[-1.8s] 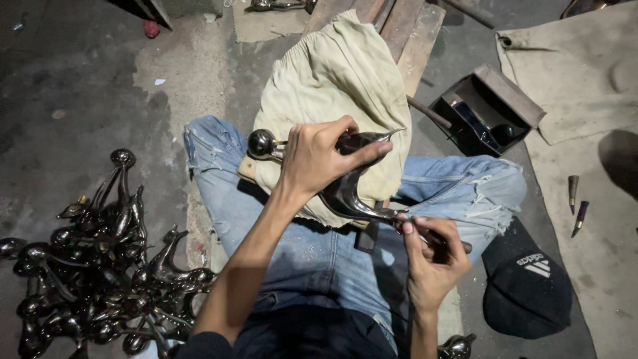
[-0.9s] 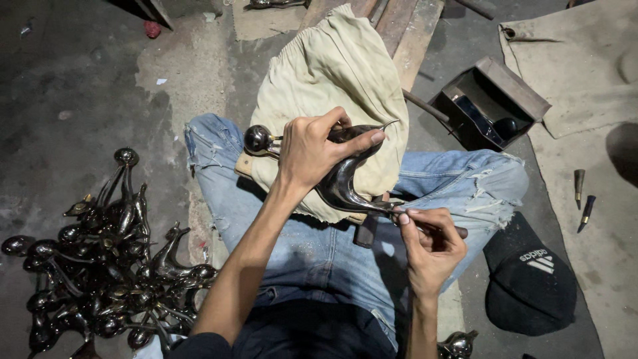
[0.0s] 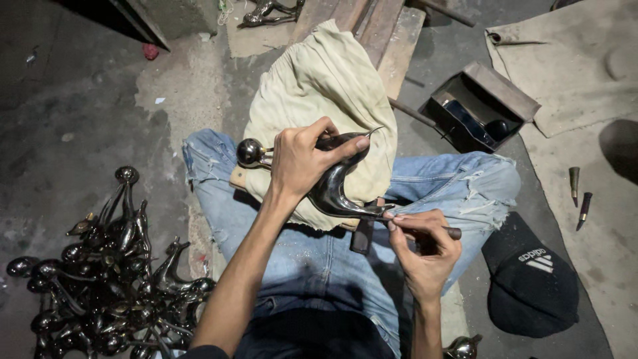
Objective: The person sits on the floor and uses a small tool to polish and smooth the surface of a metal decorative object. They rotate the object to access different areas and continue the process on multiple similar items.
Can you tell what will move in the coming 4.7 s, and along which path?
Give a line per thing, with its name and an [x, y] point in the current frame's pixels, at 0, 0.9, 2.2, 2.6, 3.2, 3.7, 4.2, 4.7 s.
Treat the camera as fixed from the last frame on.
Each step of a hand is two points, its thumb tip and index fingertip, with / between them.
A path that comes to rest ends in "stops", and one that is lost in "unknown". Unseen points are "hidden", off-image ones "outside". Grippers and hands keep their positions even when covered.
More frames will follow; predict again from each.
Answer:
dark shiny metal deer figurine: [327, 185] [329, 185] [331, 198] [309, 210] [309, 221] [307, 222] [308, 220] [302, 216]
small scraping tool with dark handle: [424, 226] [424, 223] [439, 235] [395, 214] [392, 213] [386, 218] [395, 217] [368, 234]
left hand: [364, 143]/[332, 141] [364, 143]/[333, 141] [347, 186]/[314, 174] [295, 193]/[271, 171] [297, 208]/[271, 192] [293, 207]/[269, 192] [291, 200]/[273, 185] [288, 195]/[263, 168]
right hand: [393, 227]/[398, 222] [394, 222]/[400, 217] [420, 227]/[429, 220] [377, 207]/[383, 199] [369, 199]/[374, 194] [361, 204]/[366, 198] [369, 208]/[375, 203] [335, 228]/[346, 223]

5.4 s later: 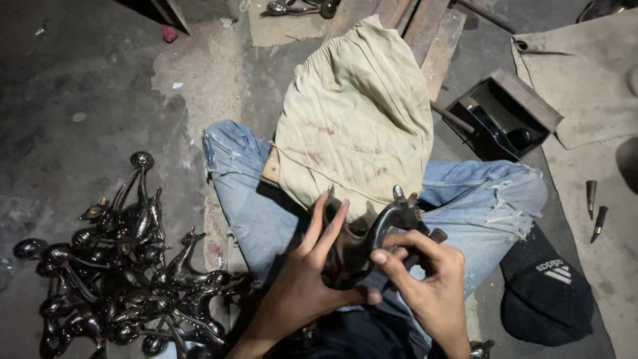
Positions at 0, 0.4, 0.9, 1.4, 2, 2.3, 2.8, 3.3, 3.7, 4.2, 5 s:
dark shiny metal deer figurine: [353, 247] [336, 253] [335, 242] [342, 230] stops
small scraping tool with dark handle: [415, 246] [458, 259] [405, 217] [406, 203] [405, 203] [404, 199] [404, 196] stops
left hand: [377, 307]/[343, 199] [347, 284]/[330, 232] [340, 264]/[330, 222] [339, 247]/[334, 210] [340, 247]/[332, 211] [338, 249]/[333, 211] [338, 247]/[339, 219] [335, 246]/[333, 212] [336, 247]/[335, 210] [337, 248]/[334, 210] [337, 259]/[333, 214]
right hand: [377, 253]/[383, 248] [431, 258]/[439, 242] [380, 214]/[392, 202] [381, 195]/[387, 191] [378, 191]/[385, 189] [375, 195]/[380, 189] [375, 198]/[378, 190] [376, 202]/[377, 193] [377, 203]/[377, 193] [376, 204]/[377, 193] [378, 191]/[384, 181]

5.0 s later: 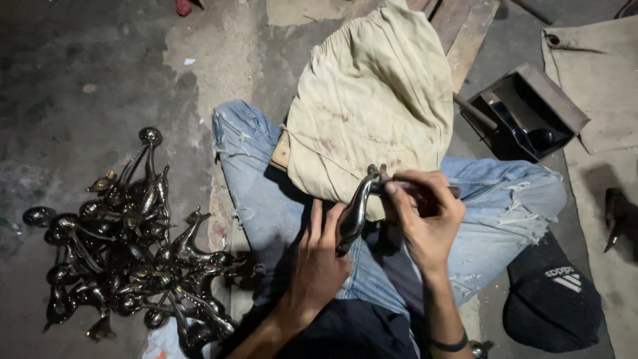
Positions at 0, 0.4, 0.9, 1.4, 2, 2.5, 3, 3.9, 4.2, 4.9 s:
small scraping tool with dark handle: [421, 187] [416, 189] [415, 192] [416, 191] [419, 188] [418, 186] [417, 183] [416, 180] [415, 180] [441, 192]
right hand: [392, 184]/[399, 173] [383, 184]/[392, 177] [384, 182]/[392, 179] [384, 182]/[392, 178] [384, 187]/[389, 181] [385, 190]/[388, 181] [386, 193]/[388, 185] [387, 197]/[388, 185] [386, 202]/[387, 190] [418, 184]/[413, 188]

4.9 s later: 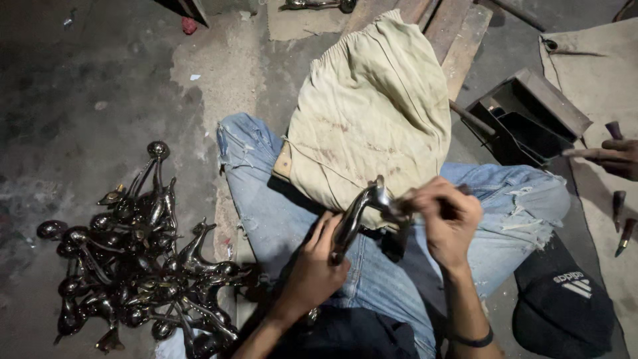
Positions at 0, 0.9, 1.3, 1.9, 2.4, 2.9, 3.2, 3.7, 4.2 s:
dark shiny metal deer figurine: [348, 227] [346, 248] [359, 184] [386, 180] [381, 191] [375, 178] [383, 167] [402, 167] [398, 164]
small scraping tool with dark handle: [439, 198] [454, 206] [424, 260] [471, 226] [466, 216] [510, 208] [418, 195] [406, 197] [407, 196]
left hand: [342, 257]/[339, 213] [356, 271]/[380, 256] [357, 212]/[381, 170] [341, 188]/[363, 155] [340, 215]/[349, 204] [320, 196]/[337, 190] [335, 194]/[350, 191] [338, 206]/[351, 197] [331, 205]/[349, 193]
right hand: [416, 191]/[411, 195] [406, 204]/[416, 180] [386, 285]/[390, 256] [439, 227]/[446, 214] [439, 219]/[452, 205] [460, 193]/[484, 173] [389, 197]/[397, 184] [382, 197]/[402, 178] [377, 196]/[383, 190]

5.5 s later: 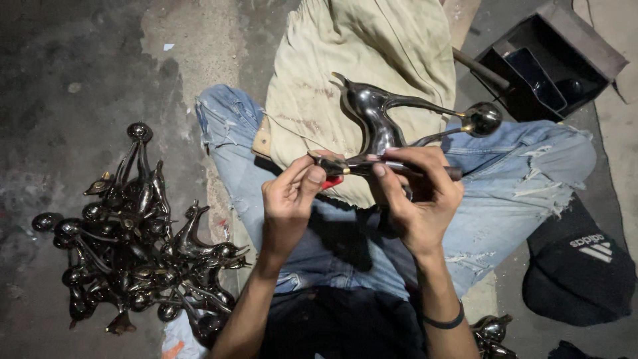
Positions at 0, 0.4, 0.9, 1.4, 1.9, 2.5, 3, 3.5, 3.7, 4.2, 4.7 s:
small scraping tool with dark handle: [417, 169] [410, 164] [406, 164] [408, 168] [404, 169] [405, 166] [405, 166] [405, 182] [402, 180] [404, 181] [425, 185]
left hand: [322, 168]/[333, 157] [324, 167]/[333, 153] [322, 169]/[334, 154] [323, 171]/[334, 154] [324, 175]/[335, 155] [325, 175]/[334, 155] [324, 173]/[335, 155] [320, 169]/[333, 155] [320, 167]/[333, 154] [320, 169]/[334, 157] [327, 181]/[334, 165]
right hand: [379, 166]/[393, 154] [370, 161]/[381, 155] [368, 165]/[375, 156] [370, 162]/[378, 156] [368, 161]/[377, 156] [369, 163]/[376, 157] [370, 164]/[377, 156] [371, 173]/[379, 170] [367, 172]/[375, 167] [367, 175]/[377, 171] [380, 191]/[389, 168]

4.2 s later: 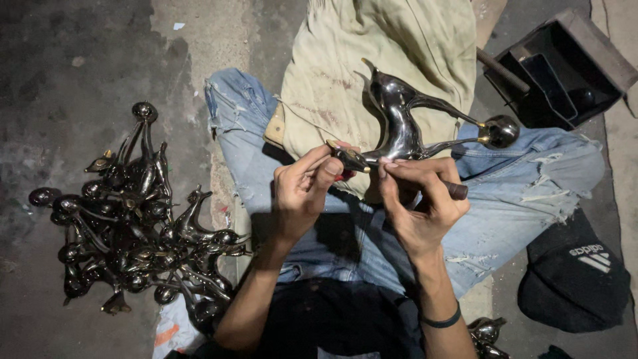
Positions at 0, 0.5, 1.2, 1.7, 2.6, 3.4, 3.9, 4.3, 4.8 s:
dark shiny metal deer figurine: [399, 123] [399, 129] [535, 174] [342, 237] [347, 230] [337, 239] [338, 239] [334, 238] [318, 244]
small scraping tool with dark handle: [422, 177] [443, 183] [534, 236] [403, 257] [446, 221] [438, 232] [437, 227] [433, 218] [419, 217]
left hand: [337, 160]/[350, 149] [345, 172]/[351, 157] [368, 234]/[383, 227] [365, 143]/[408, 99] [379, 112]/[392, 127] [380, 134]/[395, 143] [382, 130]/[409, 117] [370, 120]/[398, 109] [353, 118]/[355, 151]
right hand: [383, 169]/[395, 166] [396, 186]/[407, 164] [447, 229]/[477, 173] [359, 314]/[347, 277] [396, 208]/[415, 212] [377, 213]/[390, 211] [378, 210]/[392, 213] [373, 203]/[391, 207] [361, 200]/[383, 208]

